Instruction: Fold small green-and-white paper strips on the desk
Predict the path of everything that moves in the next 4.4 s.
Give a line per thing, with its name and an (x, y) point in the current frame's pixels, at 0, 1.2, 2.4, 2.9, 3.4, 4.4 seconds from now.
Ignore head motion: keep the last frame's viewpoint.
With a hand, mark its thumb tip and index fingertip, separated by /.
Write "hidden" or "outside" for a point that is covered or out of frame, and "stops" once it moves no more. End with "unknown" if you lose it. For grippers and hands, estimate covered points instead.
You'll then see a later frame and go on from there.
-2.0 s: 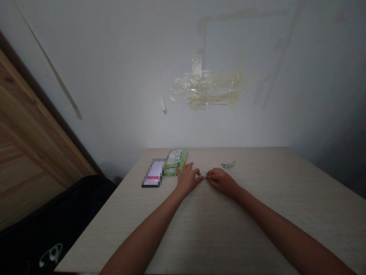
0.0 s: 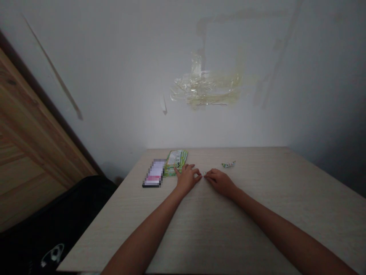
right hand: (208, 178)/(204, 179) (208, 180)/(205, 181) (208, 179)/(203, 178) (207, 180)/(203, 178) (208, 180)/(204, 180) (211, 175)/(208, 173)

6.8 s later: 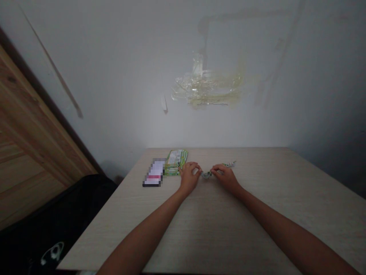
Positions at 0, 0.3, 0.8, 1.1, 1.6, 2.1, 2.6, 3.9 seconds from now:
left hand: (200, 170)/(201, 170) (198, 170)/(199, 169) (196, 169)/(197, 168) (195, 169)/(196, 168) (199, 174)/(201, 171) (199, 176)/(202, 173) (199, 178)/(201, 177) (203, 179)/(204, 178)
right hand: (212, 171)/(212, 172) (214, 169)/(213, 170) (216, 169)/(215, 171) (215, 169)/(215, 170) (214, 172)/(211, 168) (215, 175)/(208, 172) stops

